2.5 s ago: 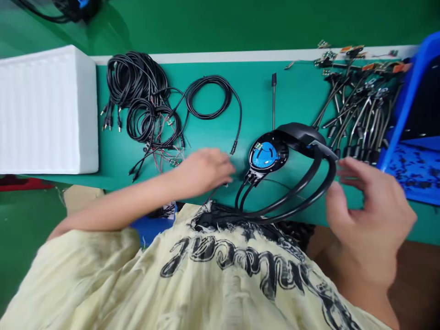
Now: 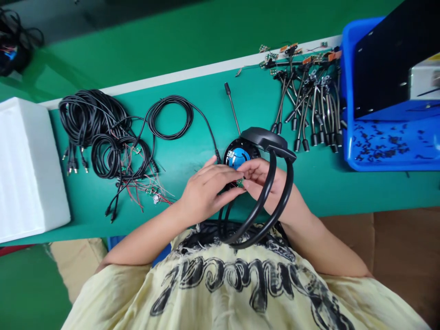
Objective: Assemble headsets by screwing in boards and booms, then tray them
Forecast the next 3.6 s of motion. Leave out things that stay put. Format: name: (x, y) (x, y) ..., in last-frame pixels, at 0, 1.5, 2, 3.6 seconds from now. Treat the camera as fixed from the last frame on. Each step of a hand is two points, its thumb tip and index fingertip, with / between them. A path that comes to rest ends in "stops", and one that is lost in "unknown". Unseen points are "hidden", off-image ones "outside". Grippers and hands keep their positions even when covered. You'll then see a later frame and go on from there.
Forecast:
black headset with blue earcup interior: (256, 176) (242, 173) (242, 173) (227, 174)
left hand: (243, 192)/(243, 178) (251, 162)/(251, 154) (251, 162)/(248, 157) (245, 161)/(245, 153)
right hand: (241, 183)/(237, 172) (257, 162)/(249, 149) (254, 168)/(247, 151) unknown

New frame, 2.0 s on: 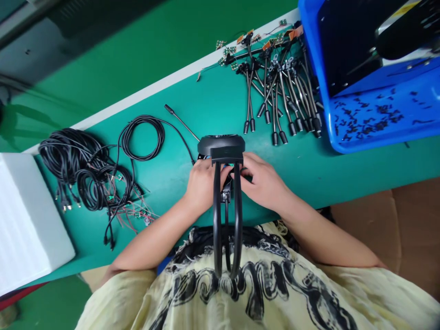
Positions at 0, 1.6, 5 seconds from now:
black headset with blue earcup interior: (223, 182) (211, 184) (205, 185)

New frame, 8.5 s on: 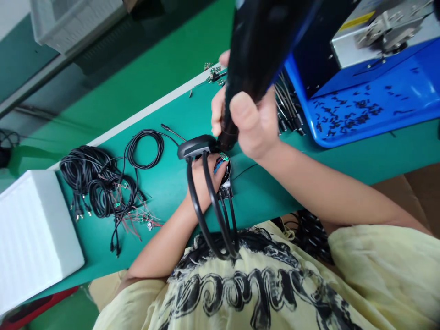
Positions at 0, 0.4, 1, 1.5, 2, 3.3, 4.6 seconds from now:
black headset with blue earcup interior: (208, 182) (213, 184) (215, 183) (221, 179) (228, 180) (219, 164) (233, 166)
coiled black cable with circuit board: (145, 149) (145, 149) (145, 149) (145, 149) (145, 149) (145, 149) (146, 159)
black electric screwdriver: (258, 55) (366, 25) (366, 25) (366, 25) (366, 25) (366, 25) hidden
left hand: (226, 162)/(221, 156) (227, 166)/(222, 158) (227, 165)/(223, 158) (197, 172)/(199, 161) (186, 183)/(190, 176) (212, 165)/(203, 136) (159, 176)/(161, 166)
right hand: (239, 115)/(230, 65) (248, 158)/(243, 140) (245, 155)/(239, 144) (227, 181)/(218, 163) (219, 184)/(209, 172) (212, 146)/(214, 145) (229, 156)/(219, 151)

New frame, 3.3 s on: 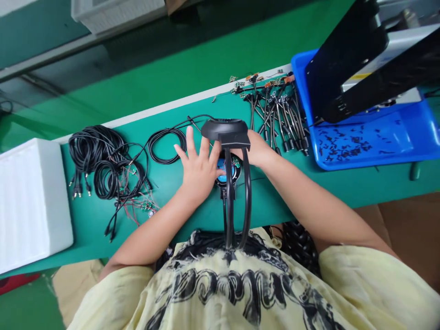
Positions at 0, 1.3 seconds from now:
black headset with blue earcup interior: (230, 167) (241, 171)
left hand: (222, 167)/(221, 139) (170, 168)/(172, 159)
right hand: (227, 149)/(228, 149) (239, 161)/(230, 155)

